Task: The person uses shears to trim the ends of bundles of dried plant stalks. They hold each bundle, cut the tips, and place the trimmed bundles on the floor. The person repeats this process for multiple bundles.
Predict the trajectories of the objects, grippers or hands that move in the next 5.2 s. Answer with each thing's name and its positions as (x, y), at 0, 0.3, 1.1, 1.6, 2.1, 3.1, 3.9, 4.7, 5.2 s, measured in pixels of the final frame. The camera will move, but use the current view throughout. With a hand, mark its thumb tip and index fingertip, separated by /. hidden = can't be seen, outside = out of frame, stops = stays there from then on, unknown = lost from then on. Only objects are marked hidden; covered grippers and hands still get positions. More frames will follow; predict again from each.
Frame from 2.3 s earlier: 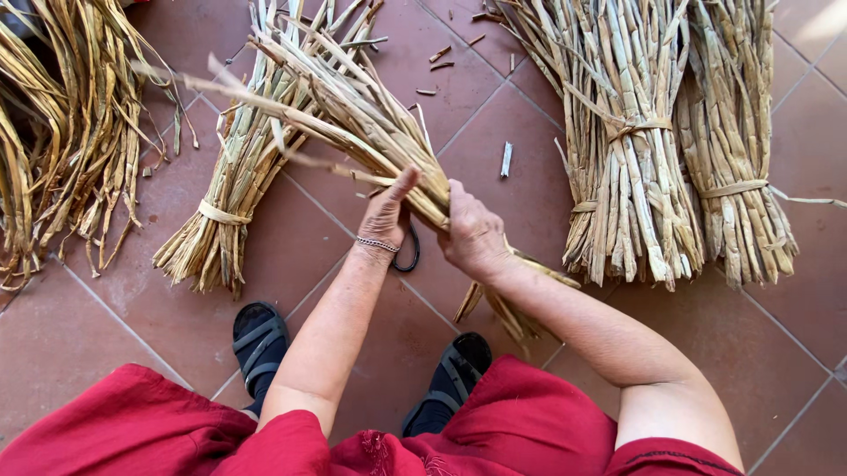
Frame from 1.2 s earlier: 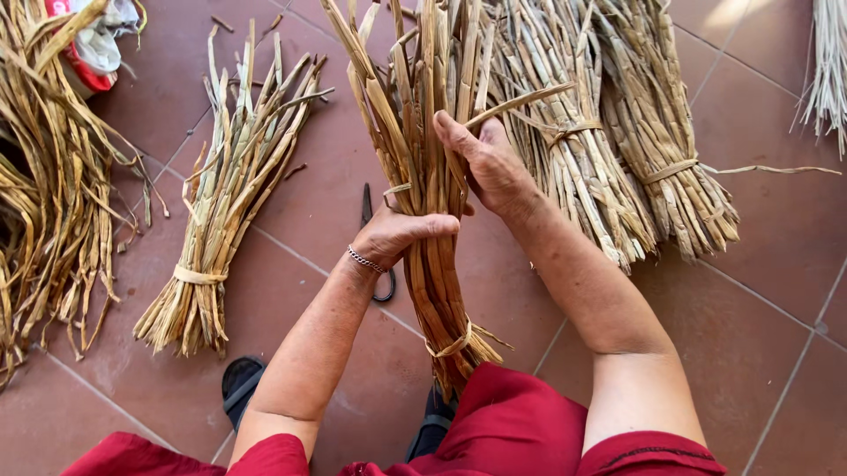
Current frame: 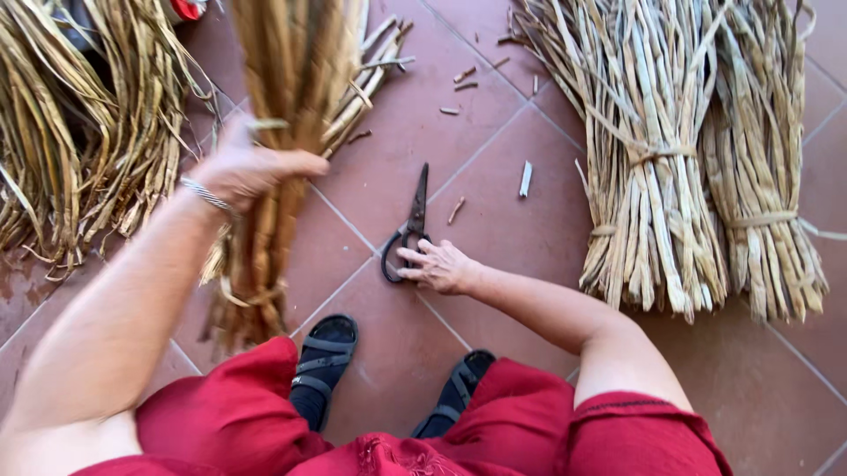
slim tied bundle of dried stalks: (278, 165) (304, 164) (319, 176) (315, 175) (318, 176) (332, 182) (342, 179) (350, 188) (323, 187)
black-handled metal shears: (414, 227) (426, 222) (485, 192) (416, 184) (410, 183) (425, 190) (406, 192) (464, 133) (501, 124)
left hand: (323, 164)/(302, 129) (345, 182)/(343, 151) (359, 184)/(360, 165) (353, 183)/(353, 165) (354, 189)/(354, 165) (366, 192)/(366, 169) (373, 198)/(365, 145) (374, 219)/(381, 178) (349, 213)/(359, 169)
right hand: (419, 287)/(404, 275) (434, 263)/(434, 260) (477, 213)/(499, 184) (430, 229)/(446, 160) (428, 225)/(439, 166) (446, 210)/(441, 172) (428, 209)/(411, 176) (463, 149)/(480, 110) (511, 147)/(502, 116)

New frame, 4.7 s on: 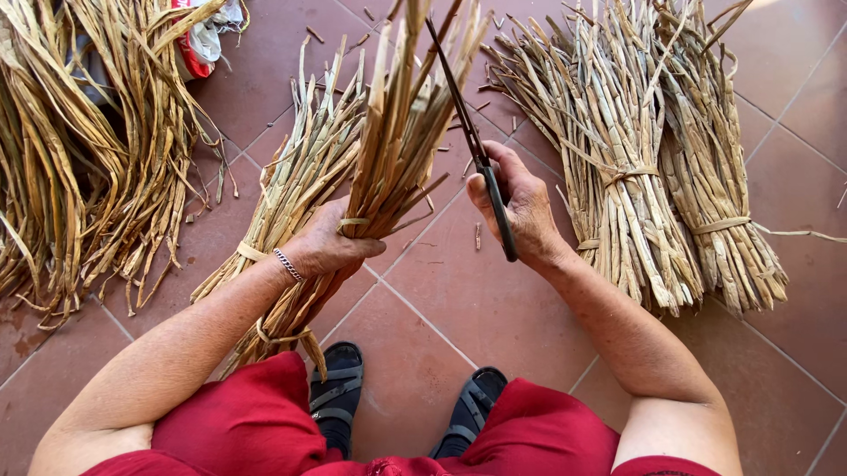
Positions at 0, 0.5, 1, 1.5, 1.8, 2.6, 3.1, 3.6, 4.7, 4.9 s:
slim tied bundle of dried stalks: (360, 222) (336, 222) (308, 212) (307, 219) (307, 220) (303, 226) (282, 220) (289, 226) (305, 210) (321, 217)
black-handled metal shears: (483, 161) (510, 154) (497, 185) (506, 161) (504, 167) (506, 170) (521, 168) (510, 153) (511, 177) (520, 165)
left hand: (384, 250)/(388, 212) (361, 244)/(368, 205) (332, 231)/(347, 210) (332, 248)/(351, 205) (329, 249)/(350, 215) (323, 259)/(345, 230) (293, 241)/(314, 217) (300, 254)/(322, 231) (330, 229)/(333, 219) (354, 233)/(351, 223)
right hand: (470, 179)/(478, 148) (511, 176)/(498, 152) (503, 204)/(483, 173) (493, 192)/(513, 147) (489, 206)/(514, 148) (492, 205)/(514, 158) (537, 175)/(509, 160) (520, 161)/(491, 163) (515, 192)/(493, 185) (518, 185)/(509, 155)

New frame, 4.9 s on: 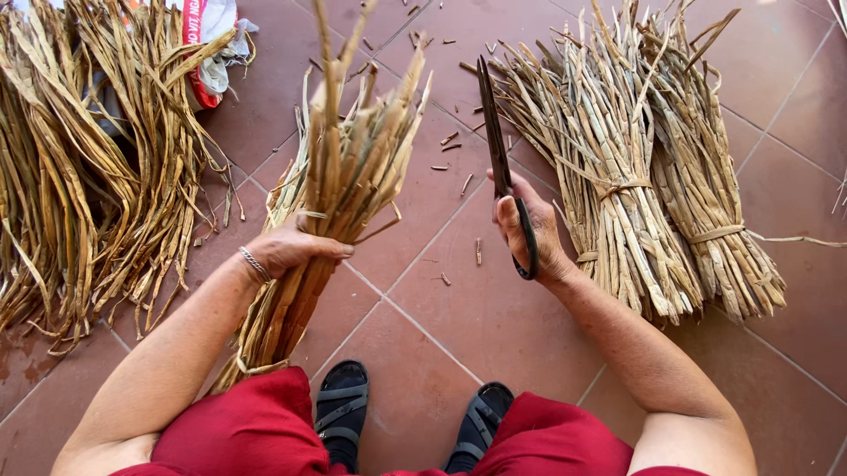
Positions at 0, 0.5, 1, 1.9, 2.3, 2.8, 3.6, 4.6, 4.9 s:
slim tied bundle of dried stalks: (315, 238) (332, 273) (319, 265) (250, 253) (251, 252) (253, 250) (252, 244) stops
black-handled metal shears: (503, 181) (533, 152) (540, 154) (459, 219) (457, 221) (454, 223) (464, 194) (499, 173) (516, 175)
left hand: (347, 252)/(345, 243) (359, 286)/(352, 255) (347, 272)/(334, 248) (307, 224)/(315, 192) (309, 226)/(323, 190) (316, 227)/(330, 191) (320, 224)/(341, 192) (324, 227)/(350, 199) (317, 224)/(343, 194)
right hand: (501, 200)/(493, 173) (539, 162)/(520, 137) (543, 163)/(521, 157) (457, 256)/(469, 204) (457, 260)/(468, 203) (453, 261)/(462, 206) (453, 232)/(476, 185) (484, 189)/(502, 179) (504, 180)/(510, 184)

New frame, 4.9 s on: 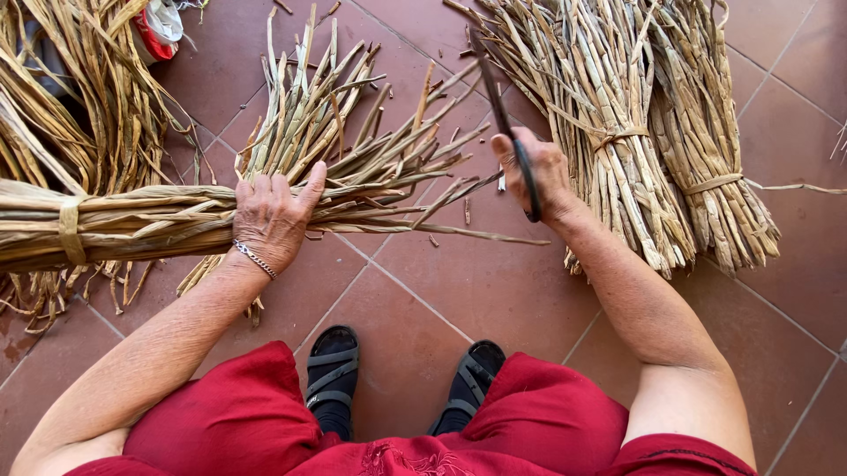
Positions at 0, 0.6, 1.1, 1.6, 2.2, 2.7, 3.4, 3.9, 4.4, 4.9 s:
slim tied bundle of dried stalks: (228, 216) (220, 214) (209, 217) (205, 218) (207, 215) (208, 219) (213, 212) (209, 214) (118, 219) (195, 202)
black-handled metal shears: (510, 135) (514, 137) (493, 177) (492, 175) (481, 193) (492, 179) (481, 185) (478, 177) (525, 165) (515, 224)
left hand: (296, 194)/(322, 161) (285, 190)/(311, 156) (269, 187)/(289, 148) (264, 189)/(284, 150) (272, 189)/(295, 152) (268, 189)/(290, 151) (272, 189)/(296, 152) (265, 193)/(280, 149) (197, 178)/(156, 151) (266, 159)/(191, 129)
right hand: (497, 141)/(503, 145) (501, 141)/(512, 138) (488, 218)/(502, 163) (489, 215)/(505, 164) (480, 227)/(494, 192) (490, 220)/(504, 168) (479, 215)/(485, 188) (474, 201)/(477, 186) (524, 165)/(511, 185) (513, 231)/(523, 251)

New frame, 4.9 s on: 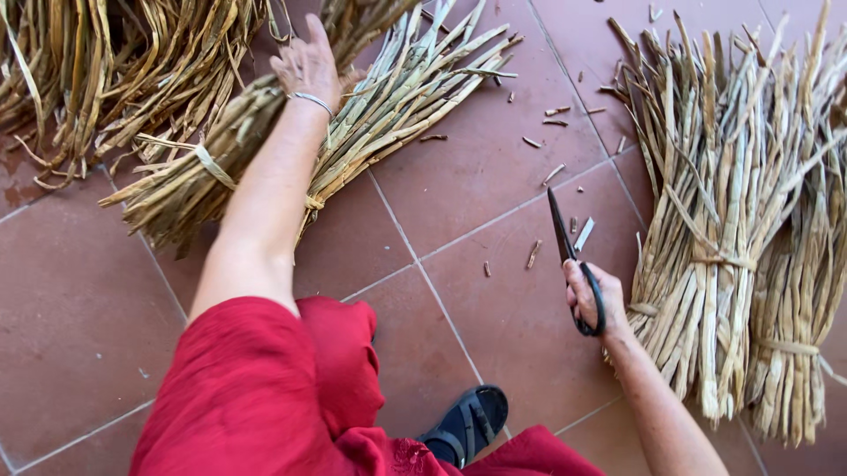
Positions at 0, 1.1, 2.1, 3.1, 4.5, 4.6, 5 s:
slim tied bundle of dried stalks: (278, 95) (326, 124) (337, 93) (326, 102) (380, 125) stops
black-handled metal shears: (569, 258) (555, 263) (479, 267) (474, 281) stops
thick tied bundle of dried stalks: (721, 225) (721, 225) (721, 225) (730, 207) (539, 188) (533, 196) (485, 188)
left hand: (362, 83)/(305, 18) (286, 184)/(271, 152) (340, 168)/(323, 91) (341, 173)/(324, 115) (518, 174)/(508, 122) (513, 181)/(509, 123) (454, 183)/(451, 113)
right hand: (569, 266)/(567, 287) (547, 276)/(557, 261) (484, 297)/(489, 256) (650, 247)/(736, 235) (479, 275)/(475, 228) (470, 286)/(469, 243) (493, 310)/(504, 285)

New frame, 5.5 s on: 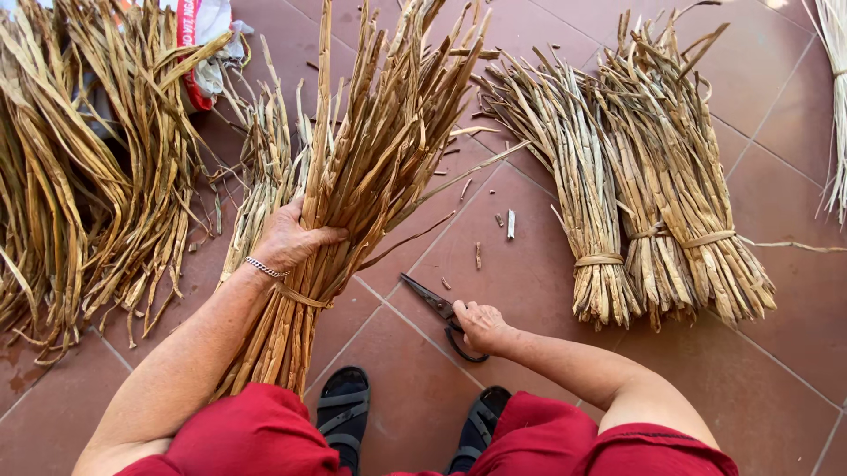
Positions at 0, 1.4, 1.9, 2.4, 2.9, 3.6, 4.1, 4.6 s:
black-handled metal shears: (446, 311) (494, 224) (513, 176) (473, 249) (445, 252) (434, 248) (484, 238) (505, 218)
thick tied bundle of dried stalks: (337, 222) (333, 214) (342, 215) (333, 221) (335, 218) (343, 226) (326, 223) (322, 229)
left hand: (343, 235)/(334, 196) (328, 220)/(333, 205) (335, 229)/(337, 212) (314, 222)/(336, 226) (298, 219)/(327, 226) (371, 259)/(308, 218) (335, 256)/(320, 236) (300, 267)/(305, 263)
right hand: (465, 333)/(462, 310) (484, 247)/(497, 208) (507, 197)/(512, 161) (467, 264)/(469, 239) (435, 268)/(440, 240) (428, 255)/(432, 266) (484, 244)/(480, 250) (498, 231)/(506, 207)

